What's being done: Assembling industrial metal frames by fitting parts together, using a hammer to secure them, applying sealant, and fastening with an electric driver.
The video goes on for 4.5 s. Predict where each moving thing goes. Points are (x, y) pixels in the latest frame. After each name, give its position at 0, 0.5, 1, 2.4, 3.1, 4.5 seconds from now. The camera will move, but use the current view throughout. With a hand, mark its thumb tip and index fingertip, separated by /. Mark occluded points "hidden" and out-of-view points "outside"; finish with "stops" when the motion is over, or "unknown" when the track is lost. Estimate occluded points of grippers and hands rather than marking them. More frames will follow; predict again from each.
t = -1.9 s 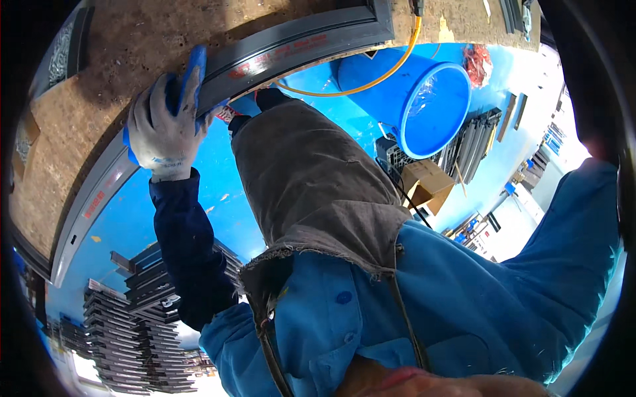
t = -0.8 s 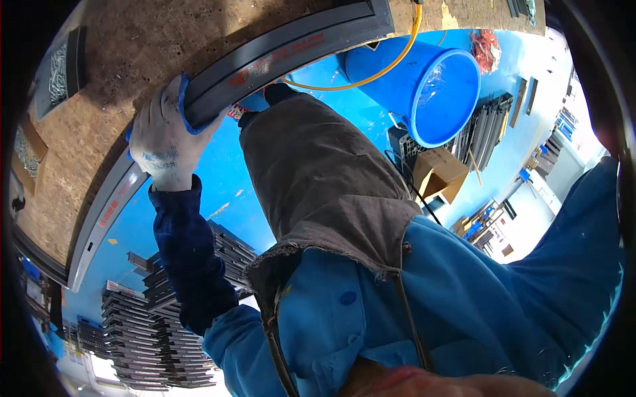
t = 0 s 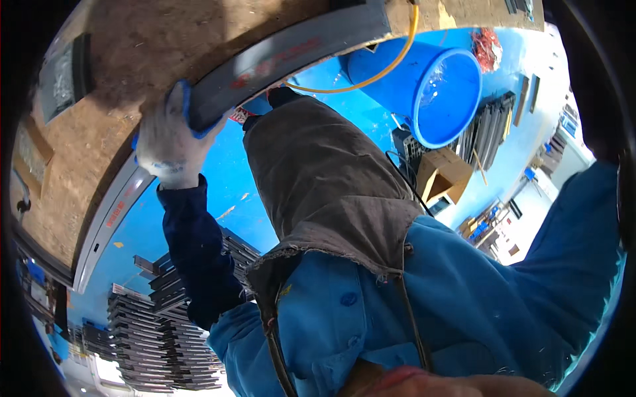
hammer with black grip: hidden outside (53, 239) hidden outside outside
dark grey metal frame: (209, 96) (150, 156) (102, 221) (106, 220) (137, 177) (178, 137)
left hand: (223, 107)/(182, 84) (179, 164)/(125, 148) (109, 224)/(88, 216) (104, 228)/(88, 215) (136, 200)/(107, 188) (219, 125)/(208, 107)
right hand: (524, 101)/(497, 92) outside (55, 229)/(56, 205) (28, 247)/(32, 234) outside (270, 62)/(270, 47)

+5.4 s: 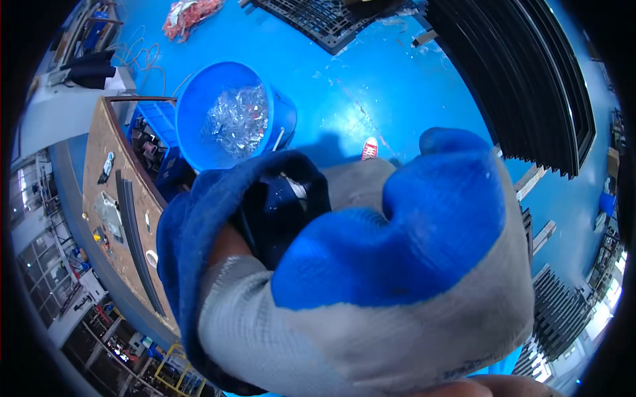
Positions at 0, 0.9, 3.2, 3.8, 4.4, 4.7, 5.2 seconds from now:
sealed clear bag with handle kit: hidden outside (335, 95) (276, 295) (159, 282) (159, 269) (160, 284)
clear plastic parts bag: hidden outside outside (214, 192) (198, 229) (188, 227) (179, 241)
left hand: (341, 143)/(360, 126) outside (368, 91)/(338, 93) (294, 273)/(283, 275) (168, 289)/(165, 290) (170, 272)/(166, 274) (178, 271)/(176, 265)
right hand: (435, 179)/(438, 177) outside outside (213, 204)/(219, 214) (186, 255)/(184, 249) (178, 251)/(177, 244) (158, 255)/(158, 253)

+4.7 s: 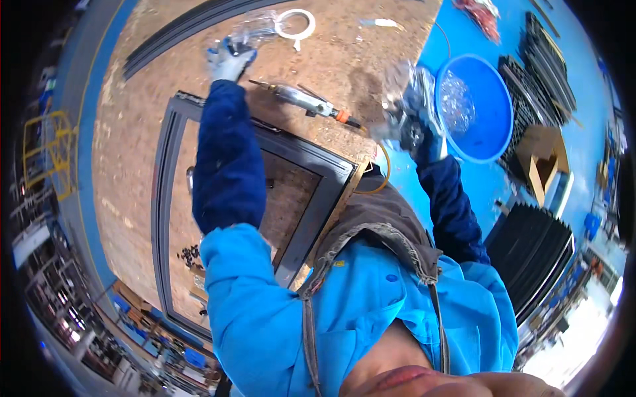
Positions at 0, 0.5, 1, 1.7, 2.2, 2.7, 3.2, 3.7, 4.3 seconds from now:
sealed clear bag with handle kit: (248, 33) (235, 44) stops
clear plastic parts bag: (407, 101) (358, 75) (345, 51) (310, 71) (311, 72) (277, 80) (283, 53) (312, 54) (326, 42)
small white knife: (383, 23) (383, 23) (380, 16) (376, 6) (345, 52) (354, 23) (361, 1) stops
left hand: (253, 54)/(236, 46) (350, 97)/(348, 87) (347, 68)/(338, 66) (291, 87)/(288, 87) (290, 78)/(287, 77) (233, 95)/(230, 98) (238, 76)/(241, 77) (256, 83)/(267, 81) (270, 57)/(277, 50)
right hand: (420, 114)/(410, 100) (380, 59)/(371, 54) (378, 34)/(372, 29) (375, 23)/(372, 15) (360, 50)/(340, 43) (347, 35)/(347, 32) (317, 25)/(314, 17) (352, 82)/(357, 65) (367, 59)/(356, 53)

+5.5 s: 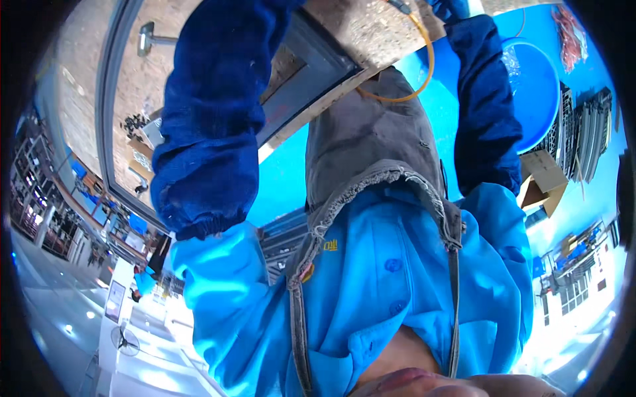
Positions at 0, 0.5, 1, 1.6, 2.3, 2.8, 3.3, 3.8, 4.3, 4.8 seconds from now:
clear plastic parts bag: hidden hidden hidden outside hidden hidden hidden (546, 118) (517, 83) (517, 83)

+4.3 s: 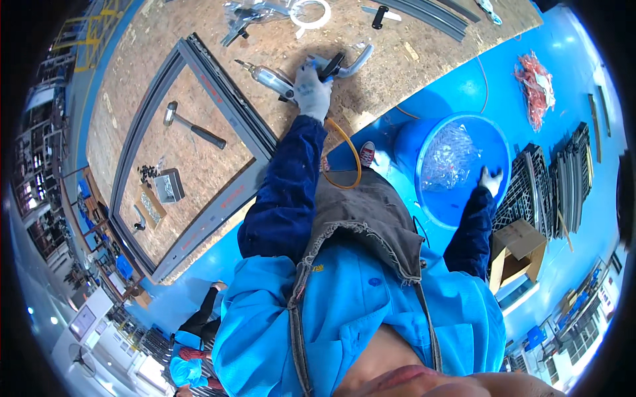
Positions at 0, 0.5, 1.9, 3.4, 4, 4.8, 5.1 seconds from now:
silver window handle: (356, 62) (350, 57) (220, 76) (196, 84) (187, 77) (196, 67) (224, 54)
metal fork piece with black base: (330, 66) (328, 68) (247, 65) (233, 87) (224, 80) (258, 82) (275, 78)
left hand: (326, 80)/(317, 69) (335, 93)/(329, 85) (273, 70)/(261, 47) (255, 90)/(246, 55) (239, 102)/(240, 62) (254, 99)/(256, 69) (261, 84)/(273, 55)
right hand: (484, 168)/(500, 170) (353, 67)/(349, 70) (291, 61)/(271, 47) (267, 97)/(229, 58) (232, 131)/(208, 96) (260, 117)/(254, 76) (277, 103)/(269, 68)

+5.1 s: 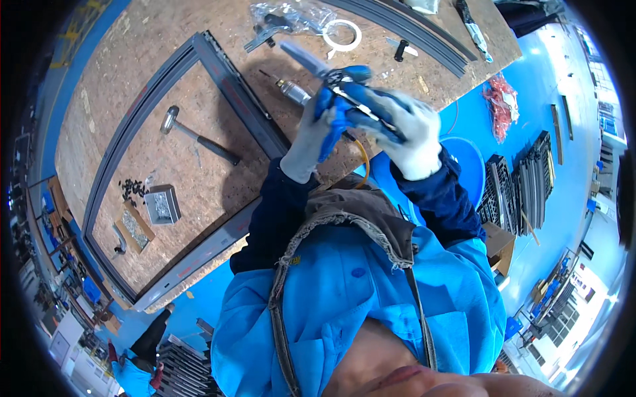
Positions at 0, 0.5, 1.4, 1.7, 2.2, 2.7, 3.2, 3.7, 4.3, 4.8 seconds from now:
silver window handle: (316, 66) (287, 65) (310, 64) (310, 76) (351, 100) (349, 90) (331, 84) (284, 131) (308, 252) (307, 300)
metal fork piece with black base: (360, 106) (320, 77) (357, 96) (350, 116) (361, 152) (352, 136) (356, 141) (318, 188) (331, 295) (329, 311)
small black cover plate: (400, 50) (405, 49) (389, 83) (391, 115) (363, 156) (352, 139) (348, 128) (307, 165) (320, 269) (322, 300)
left hand: (335, 106)/(340, 78) (296, 75)/(314, 56) (315, 86)/(352, 63) (309, 99)/(350, 67) (343, 153)/(380, 112) (367, 171)/(371, 138) (359, 169)/(360, 135) (324, 199)/(325, 167) (334, 273)/(342, 255) (332, 319)/(332, 302)
right hand: (361, 131)/(364, 97) (400, 53)/(408, 57) (405, 104)/(404, 79) (413, 109)/(421, 97) (382, 156)/(375, 166) (382, 152)/(372, 139) (363, 119)/(354, 87) (318, 171)/(314, 143) (321, 310)/(309, 278) (337, 312)/(332, 298)

